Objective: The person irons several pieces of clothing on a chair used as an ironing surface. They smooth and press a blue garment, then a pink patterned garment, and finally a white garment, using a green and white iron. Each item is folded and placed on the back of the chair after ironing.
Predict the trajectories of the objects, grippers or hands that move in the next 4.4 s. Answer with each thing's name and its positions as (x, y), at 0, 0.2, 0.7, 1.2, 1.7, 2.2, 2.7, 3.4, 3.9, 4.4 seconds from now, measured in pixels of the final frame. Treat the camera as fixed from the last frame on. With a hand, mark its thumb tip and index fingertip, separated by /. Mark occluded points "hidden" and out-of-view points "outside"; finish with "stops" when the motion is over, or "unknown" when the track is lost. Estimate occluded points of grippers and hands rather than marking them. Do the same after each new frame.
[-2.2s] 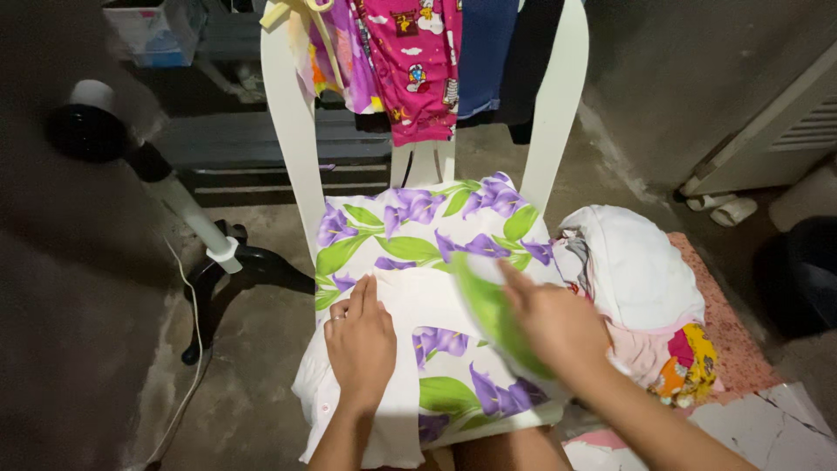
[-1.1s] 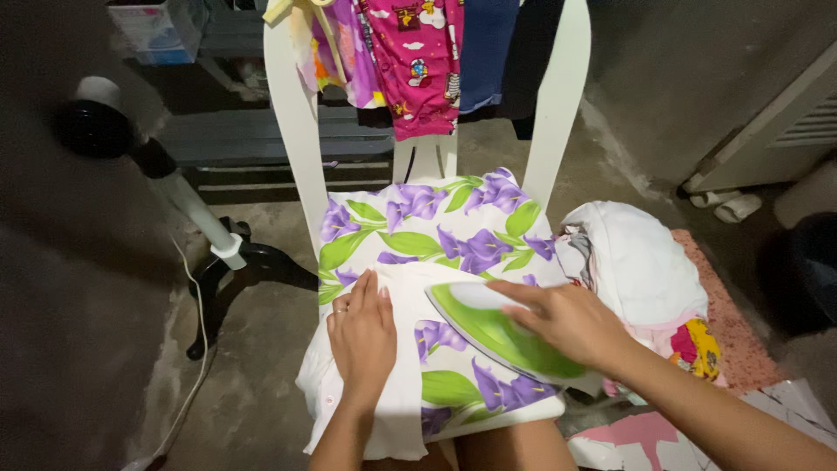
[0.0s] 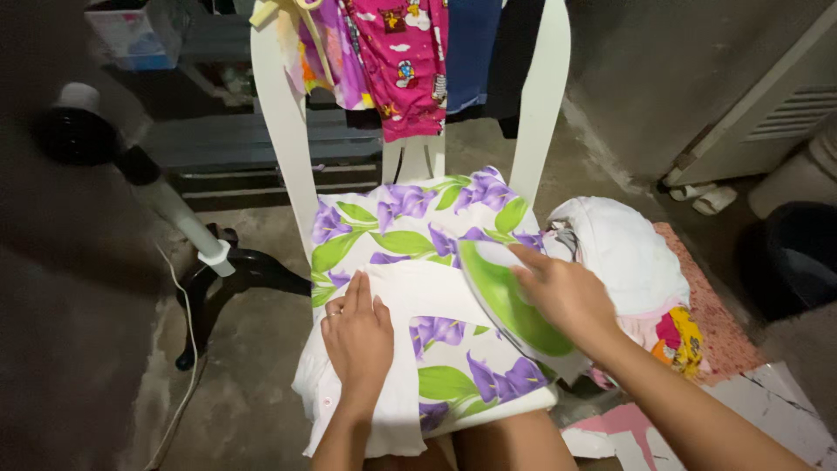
green and white iron: (515, 301) (554, 310) (449, 321) (522, 324) (488, 307) (452, 317) (506, 331) (462, 221) stops
left hand: (379, 304)/(362, 277) (379, 306)/(361, 276) (378, 309)/(361, 278) (379, 307)/(361, 277) (378, 309)/(362, 279) (379, 309)/(359, 277) (376, 308)/(359, 277) (378, 310)/(362, 278) (427, 292)/(415, 253) (371, 211)/(358, 199)
right hand: (519, 275)/(517, 250) (556, 279)/(557, 254) (445, 301)/(442, 269) (522, 304)/(516, 275) (496, 276)/(494, 248) (445, 290)/(441, 264) (511, 306)/(505, 276) (461, 210)/(459, 181) (449, 271)/(453, 278) (392, 339)/(391, 325)

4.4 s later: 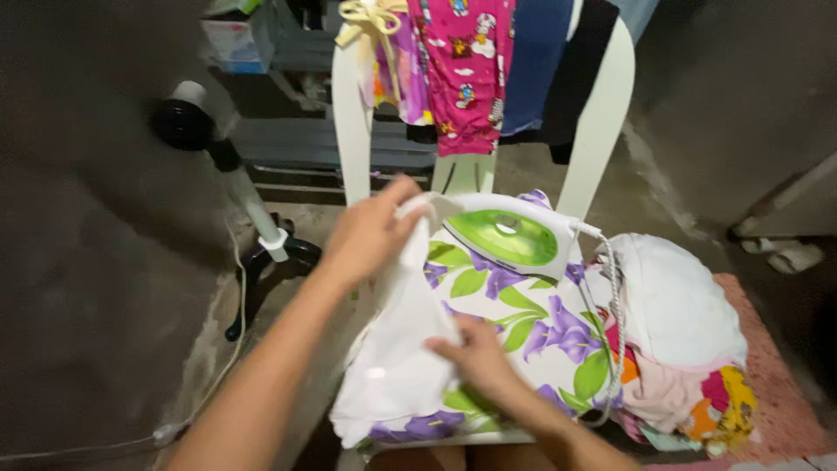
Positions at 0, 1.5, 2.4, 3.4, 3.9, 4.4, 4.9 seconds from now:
green and white iron: (507, 237) (550, 205) (633, 261) (636, 268) (520, 365) (507, 370) (509, 374)
white buttoned baby shirt: (403, 338) (475, 302) (488, 280) (487, 296) (476, 304) (481, 300) (476, 305)
left hand: (419, 217)/(409, 205) (511, 264)/(495, 228) (557, 308)/(568, 302) (583, 365)/(584, 351) (427, 370)/(394, 359) (433, 371)/(418, 371) (420, 369)/(410, 378)
right hand: (423, 342)/(424, 329) (564, 197)/(585, 184) (642, 251)/(660, 240) (644, 257)/(667, 242) (531, 362)/(532, 324) (522, 372)/(527, 334) (513, 372)/(523, 331)

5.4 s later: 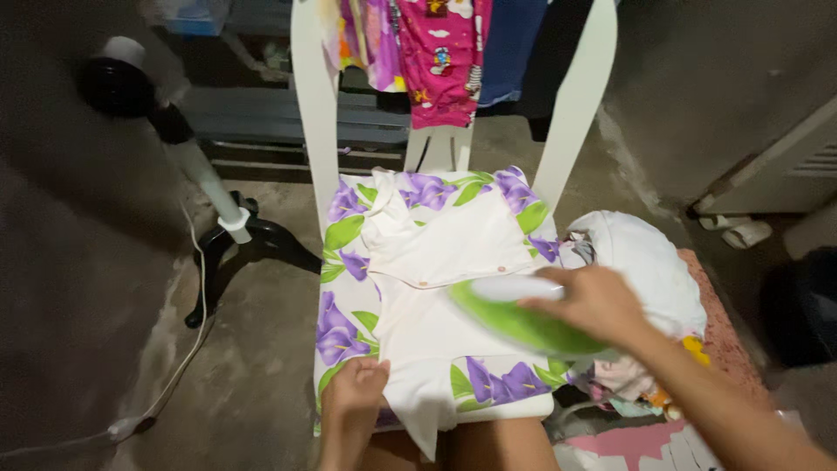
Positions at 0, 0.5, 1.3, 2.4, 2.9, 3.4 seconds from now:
green and white iron: (526, 314) (428, 343) (427, 309) (477, 357) (553, 351) (621, 333)
left hand: (381, 368)/(374, 369) (384, 387)/(357, 379) (385, 390)/(363, 380) (397, 328)/(375, 348) (385, 328)/(367, 336) (387, 327)/(368, 332)
right hand: (520, 307)/(535, 281) (417, 334)/(433, 296) (416, 295)/(441, 276) (491, 356)/(503, 319) (555, 341)/(570, 314) (620, 304)/(647, 299)

